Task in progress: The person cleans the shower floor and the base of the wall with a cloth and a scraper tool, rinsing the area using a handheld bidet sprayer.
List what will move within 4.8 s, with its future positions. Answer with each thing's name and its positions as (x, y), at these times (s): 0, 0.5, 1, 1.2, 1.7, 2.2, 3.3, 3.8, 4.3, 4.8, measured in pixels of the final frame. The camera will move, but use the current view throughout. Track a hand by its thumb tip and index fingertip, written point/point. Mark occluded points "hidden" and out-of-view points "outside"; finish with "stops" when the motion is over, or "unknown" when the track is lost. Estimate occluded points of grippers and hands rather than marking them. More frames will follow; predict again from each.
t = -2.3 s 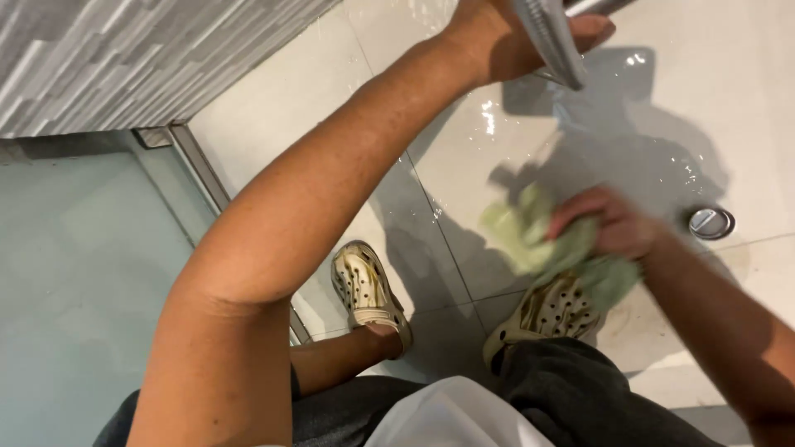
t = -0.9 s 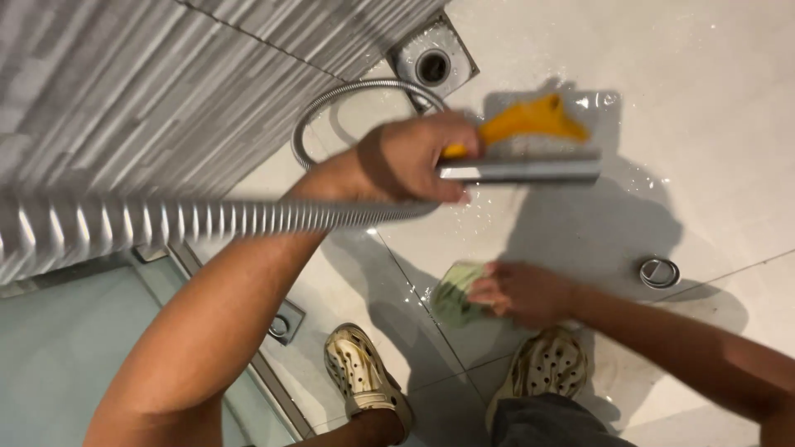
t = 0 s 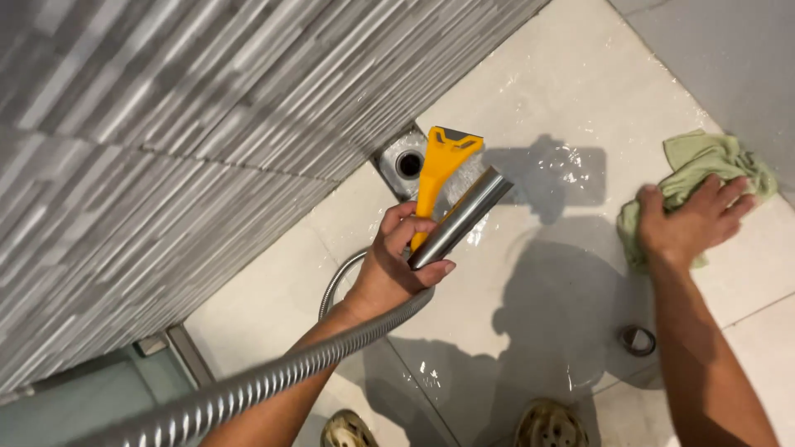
light green cloth: (696, 180) (591, 22) (459, 104) (531, 124) (609, 48) (474, 190) (504, 176) stops
yellow scraper: (435, 174) (425, 164) (430, 167) (422, 181) (429, 172) (460, 142) (572, 3) outside (599, 3) outside
chrome handheld sprayer with hose: (460, 220) (445, 219) (450, 218) (440, 231) (445, 227) (483, 186) (500, 109) (502, 106) (497, 101) (502, 106)
left hand: (448, 272)/(432, 233) (437, 260)/(425, 225) (439, 260)/(426, 226) (430, 273)/(418, 241) (436, 267)/(421, 232) (474, 237)/(466, 204) (496, 145)/(492, 123) (497, 145)/(490, 121) (493, 141)/(485, 116) (493, 147)/(486, 123)
right hand: (655, 193)/(712, 175) (569, 27)/outside (436, 133)/(432, 112) (558, 107)/(554, 89) (577, 55)/(594, 22) (473, 185)/(468, 180) (581, 18)/(579, 10) (574, 10)/outside outside/(604, 13) outside

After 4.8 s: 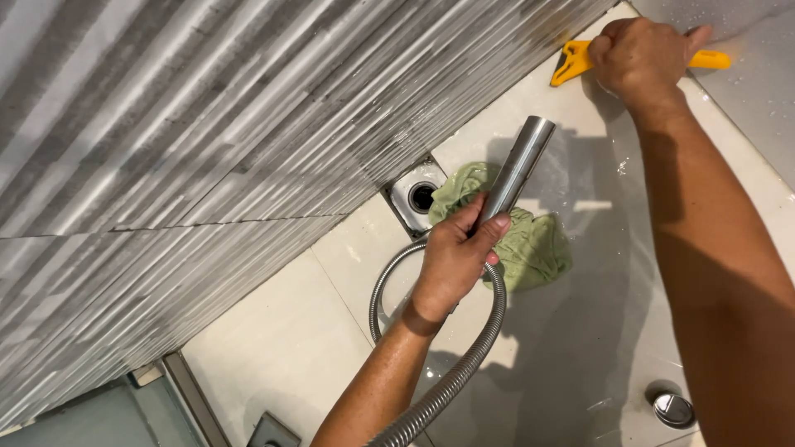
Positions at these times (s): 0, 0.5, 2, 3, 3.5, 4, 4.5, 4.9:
yellow scraper: (596, 61) (586, 55) (648, 144) stops
chrome handheld sprayer with hose: (513, 176) (513, 177) (525, 194) (522, 261) (434, 415) (479, 416) (551, 382) (578, 327)
square metal drain cover: (273, 433) (273, 433) (273, 433) (273, 433) outside (359, 362) (436, 310) (485, 305)
left hand: (505, 219)/(497, 190) (505, 220)/(507, 196) (515, 239)/(505, 205) (522, 332)/(501, 295) (289, 417)/outside (399, 353)/(352, 342) (469, 323)/(435, 291) (456, 277)/(506, 278)
right hand: (614, 44)/(606, 58) (611, 50)/(604, 58) (572, 225)/(572, 180) (539, 281)/(499, 282) (442, 425)/(450, 419) (464, 421)/(439, 402) (529, 360)/(503, 353) (610, 328)/(559, 342)

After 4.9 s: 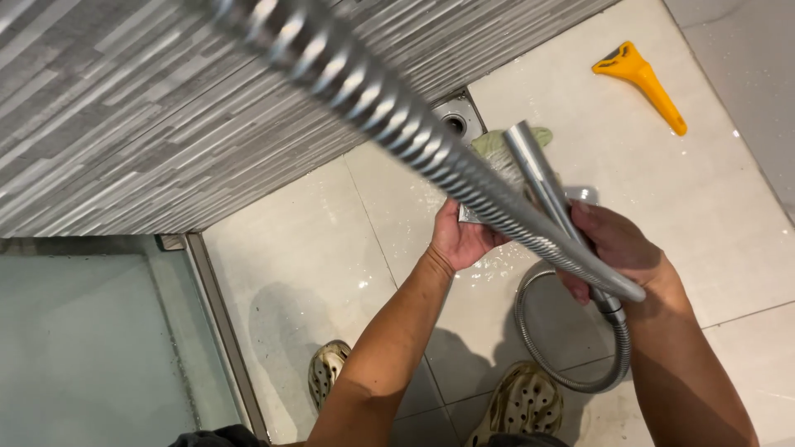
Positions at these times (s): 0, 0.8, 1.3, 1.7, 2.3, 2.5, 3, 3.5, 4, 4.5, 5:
light green cloth: (503, 151) (503, 151) (524, 207) (304, 332) (280, 337) (286, 343) (335, 221) (445, 166) (341, 288) (417, 251) (394, 200)
chrome handheld sprayer with hose: (553, 205) (642, 218) (632, 207) (585, 209) (521, 221) (548, 272) (550, 209) (570, 220) (558, 224) (548, 225) (557, 213)
square metal drain cover: (478, 209) (610, 140) (595, 141) stops
left hand: (459, 184)/(501, 193) (626, 159)/(603, 121) (518, 182)/(502, 175) (244, 362)/(265, 360) (257, 348)/(225, 366) (259, 328)/(239, 364) (340, 206)/(305, 186) (449, 151)/(449, 133) (287, 273)/(280, 265) (430, 245)/(391, 227) (364, 207)/(347, 181)
right hand: (577, 204)/(534, 220) (627, 230)/(618, 213) (614, 239)/(601, 221) (593, 230)/(574, 218) (513, 238)/(505, 234) (521, 237)/(517, 236) (541, 227)/(527, 216) (566, 227)/(548, 221) (554, 229)/(535, 223) (542, 228)/(527, 222) (553, 223)/(536, 213)

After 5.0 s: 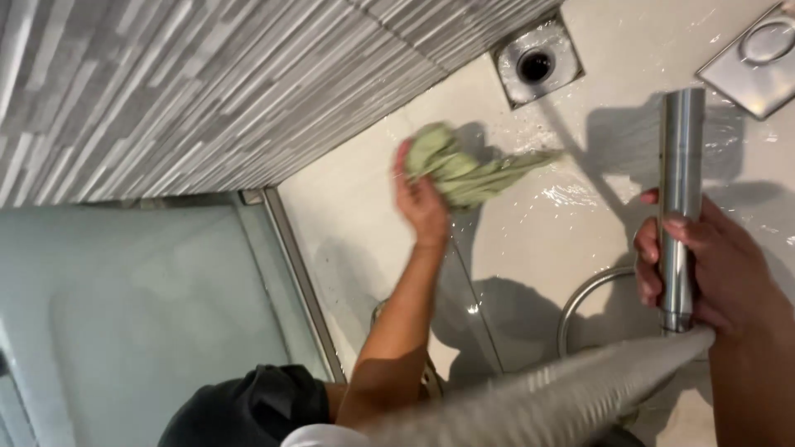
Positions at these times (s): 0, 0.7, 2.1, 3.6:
light green cloth: (460, 169) (321, 262) (501, 248) (501, 248)
chrome handheld sprayer with hose: (679, 205) (643, 224) (360, 280) (322, 313)
left hand: (426, 172)/(408, 141) (352, 260)/(343, 254) (360, 283)/(377, 284) (322, 318)/(340, 322)
right hand: (671, 220)/(648, 200) (627, 242)/(611, 228) unknown

